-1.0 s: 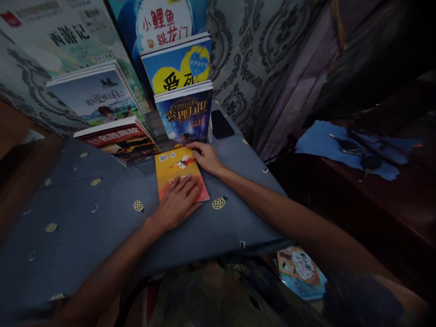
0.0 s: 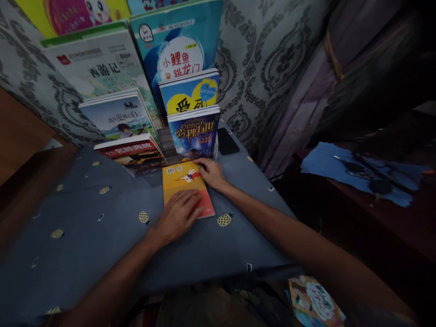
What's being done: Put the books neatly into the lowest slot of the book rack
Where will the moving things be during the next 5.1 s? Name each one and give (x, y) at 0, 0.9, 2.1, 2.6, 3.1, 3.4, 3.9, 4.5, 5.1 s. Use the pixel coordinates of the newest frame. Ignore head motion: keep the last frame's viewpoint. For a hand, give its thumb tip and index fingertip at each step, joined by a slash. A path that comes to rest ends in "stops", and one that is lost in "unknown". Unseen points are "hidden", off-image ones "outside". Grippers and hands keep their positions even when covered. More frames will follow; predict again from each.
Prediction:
left hand: (200, 207)/(201, 195) (166, 180)/(165, 172) (177, 188)/(167, 173) (170, 188)/(164, 172) (167, 188)/(164, 170) (172, 190)/(167, 173) (179, 193)/(169, 171) (177, 193)/(169, 174) (175, 189)/(167, 172)
right hand: (199, 167)/(190, 162) (196, 175)/(189, 170) (195, 175)/(188, 170) (194, 173)/(199, 160) (194, 168)/(197, 173) (191, 177)/(197, 179) (191, 179)/(196, 179) (191, 182)/(195, 179) (193, 186)/(194, 177)

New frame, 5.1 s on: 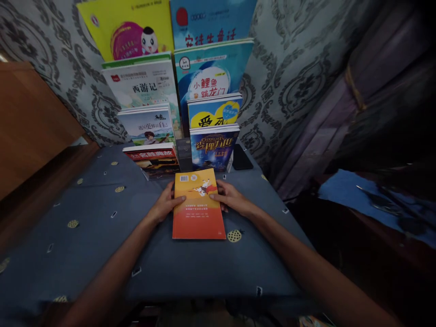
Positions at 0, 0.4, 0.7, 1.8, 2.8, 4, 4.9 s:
orange illustrated paperback book: (197, 203) (199, 197) (199, 187) (197, 228) (197, 228) (198, 227) (191, 205)
left hand: (188, 196)/(181, 180) (188, 192)/(180, 172) (187, 192)/(174, 163) (173, 235)/(187, 226) (182, 207)/(185, 197) (177, 195)/(171, 187) (171, 180)/(172, 179)
right hand: (207, 196)/(207, 188) (213, 189)/(210, 172) (215, 185)/(212, 168) (222, 230)/(208, 228) (203, 199)/(199, 187) (212, 195)/(206, 187) (209, 196)/(203, 189)

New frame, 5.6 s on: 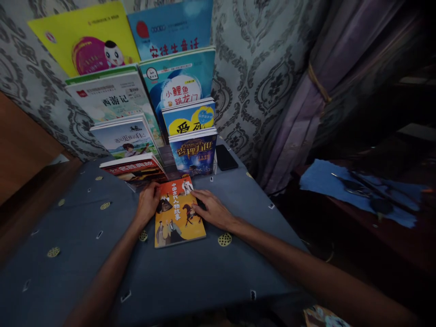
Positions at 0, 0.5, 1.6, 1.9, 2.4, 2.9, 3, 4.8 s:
orange illustrated paperback book: (177, 212) (177, 210) (177, 209) (178, 210) (178, 209) (179, 211) (179, 210) (153, 219)
left hand: (158, 189)/(162, 187) (173, 191)/(177, 188) (192, 200)/(192, 185) (199, 218)/(194, 192) (191, 216)/(188, 196) (165, 201)/(163, 190) (163, 199)/(160, 188) unknown
right hand: (192, 204)/(185, 193) (193, 202)/(187, 191) (200, 198)/(188, 186) (201, 198)/(188, 186) (195, 204)/(188, 191) (182, 194)/(180, 185) (183, 194)/(181, 184) (160, 203)/(162, 195)

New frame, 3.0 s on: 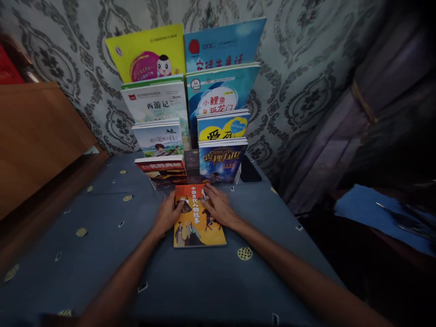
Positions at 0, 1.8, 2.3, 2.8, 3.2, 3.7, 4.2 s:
orange illustrated paperback book: (197, 214) (175, 219) (165, 188) (162, 159) (156, 156) (160, 163) (161, 166)
right hand: (202, 199)/(201, 189) (185, 205)/(184, 197) (173, 177)/(173, 169) (174, 153)/(169, 136) (172, 153)/(167, 136) (175, 159)/(170, 152) (177, 161)/(174, 155)

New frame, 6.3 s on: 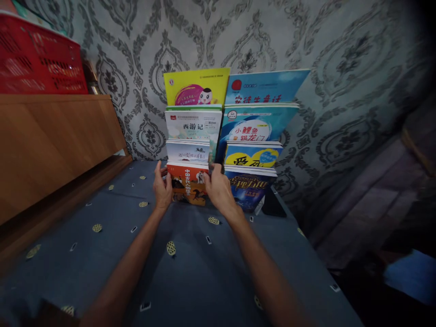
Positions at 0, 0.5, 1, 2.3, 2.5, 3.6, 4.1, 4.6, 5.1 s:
left hand: (169, 172)/(165, 161) (169, 173)/(171, 165) (169, 172)/(172, 166) (169, 179)/(172, 172) (170, 178)/(173, 173) (172, 172)/(171, 161) (172, 169)/(172, 161) (172, 170)/(171, 161) (155, 154)/(167, 148)
right hand: (206, 174)/(208, 169) (205, 175)/(204, 177) (205, 174)/(204, 176) (204, 197)/(205, 197) (203, 198)/(204, 196) (199, 183)/(207, 163) (200, 180)/(208, 162) (200, 180)/(209, 161) (203, 167)/(210, 157)

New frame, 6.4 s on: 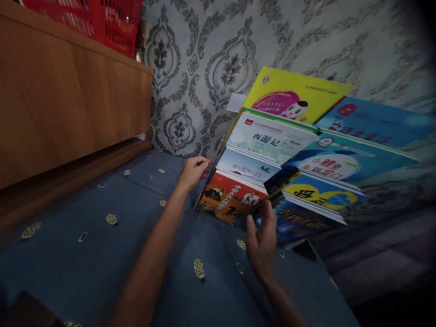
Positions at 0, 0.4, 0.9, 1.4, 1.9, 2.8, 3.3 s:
left hand: (207, 164)/(212, 164) (209, 179)/(220, 168) (211, 180)/(222, 169) (213, 178)/(220, 169) (213, 178)/(221, 170) (213, 178)/(217, 175) (214, 178)/(218, 168)
right hand: (247, 217)/(265, 200) (244, 202)/(256, 190) (244, 203)/(254, 192) (242, 204)/(255, 193) (236, 210)/(247, 199) (230, 212)/(245, 201) (246, 199)/(265, 185)

